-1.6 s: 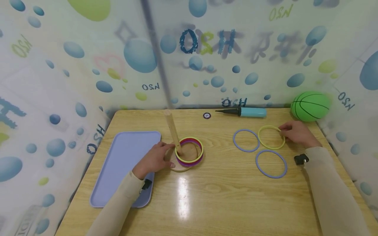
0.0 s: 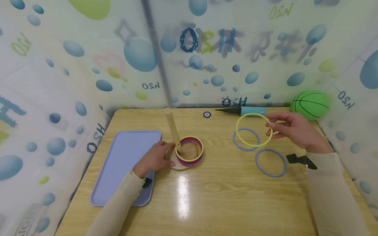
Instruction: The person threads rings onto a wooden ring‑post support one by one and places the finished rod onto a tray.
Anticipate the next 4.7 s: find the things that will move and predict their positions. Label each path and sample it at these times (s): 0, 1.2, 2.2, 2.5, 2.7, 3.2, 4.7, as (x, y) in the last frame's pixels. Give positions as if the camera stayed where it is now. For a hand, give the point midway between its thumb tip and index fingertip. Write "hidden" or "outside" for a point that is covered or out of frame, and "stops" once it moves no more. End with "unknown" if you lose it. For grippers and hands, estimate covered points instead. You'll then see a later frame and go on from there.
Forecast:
yellow plastic ring: (255, 130) (200, 113) (175, 120) (181, 126) (182, 132) (186, 141) (189, 149)
right hand: (263, 122) (215, 104) (186, 112) (190, 118) (191, 124) (193, 133) (198, 142)

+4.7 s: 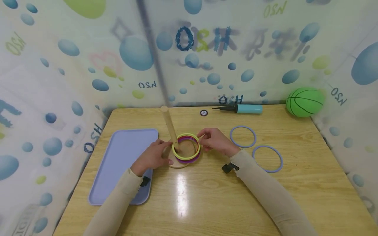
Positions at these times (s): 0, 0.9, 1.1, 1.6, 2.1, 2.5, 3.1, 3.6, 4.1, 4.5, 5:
blue plastic ring: (243, 137) (243, 137) (243, 137) (243, 137) (243, 137) (242, 138) (241, 140) (235, 137) (232, 133) (227, 126) (216, 118)
right hand: (195, 140) (212, 135) (222, 131) (238, 123) (243, 123) (244, 129) (243, 131) (240, 129) (238, 124) (235, 117) (227, 108)

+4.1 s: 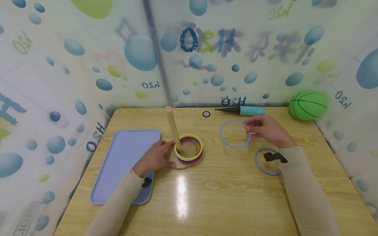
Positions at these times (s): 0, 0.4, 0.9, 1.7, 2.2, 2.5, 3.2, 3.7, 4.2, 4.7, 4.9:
blue plastic ring: (235, 134) (231, 128) (220, 119) (180, 109) (174, 118) (178, 126) (183, 141) (188, 146) stops
right hand: (241, 126) (238, 118) (231, 109) (194, 100) (184, 109) (186, 117) (190, 131) (194, 135) (196, 137) (198, 137) (200, 136)

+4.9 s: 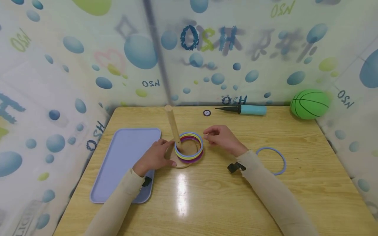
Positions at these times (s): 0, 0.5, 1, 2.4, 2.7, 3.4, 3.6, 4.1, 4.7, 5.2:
blue plastic ring: (271, 161) (271, 161) (271, 161) (271, 163) (269, 162) (258, 155) (256, 152) (251, 145) (238, 135) (223, 123)
right hand: (201, 135) (212, 137) (231, 141) (266, 149) (265, 149) (261, 144) (260, 142) (258, 136) (247, 126) (235, 115)

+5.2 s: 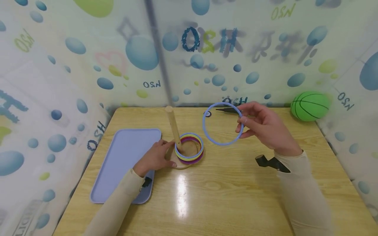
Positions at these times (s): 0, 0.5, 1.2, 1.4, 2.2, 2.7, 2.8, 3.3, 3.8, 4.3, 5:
blue plastic ring: (223, 124) (203, 112) (178, 111) (178, 118) (187, 138) (189, 144) stops
left hand: (173, 153) (173, 153) (172, 153) (172, 153) (172, 153) (172, 153) (172, 153) (172, 153) (172, 153) (166, 153) (133, 147)
right hand: (235, 116) (218, 104) (191, 105) (189, 110) (195, 129) (196, 135) (196, 135) (196, 137) (197, 136) (192, 132) (178, 129)

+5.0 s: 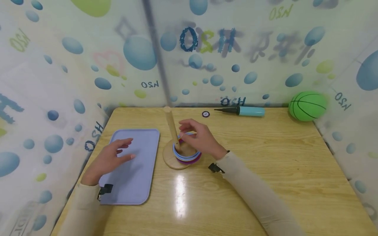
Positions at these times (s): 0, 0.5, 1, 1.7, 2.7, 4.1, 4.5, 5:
blue plastic ring: (187, 147) (187, 147) (187, 147) (187, 147) (181, 145) (148, 143) (143, 143) (140, 145)
blue plastic ring: (187, 146) (187, 146) (187, 146) (187, 146) (181, 144) (148, 141) (143, 142) (139, 144)
wooden ring post with round base and stacked rings: (177, 145) (177, 145) (176, 145) (176, 144) (172, 142) (138, 136) (133, 137) (131, 139)
left hand: (131, 148) (115, 149) (109, 153) (102, 158) (101, 157) (105, 158) stops
right hand: (176, 129) (171, 133) (169, 135) (169, 135) (164, 130) (127, 124) (121, 124) (118, 125)

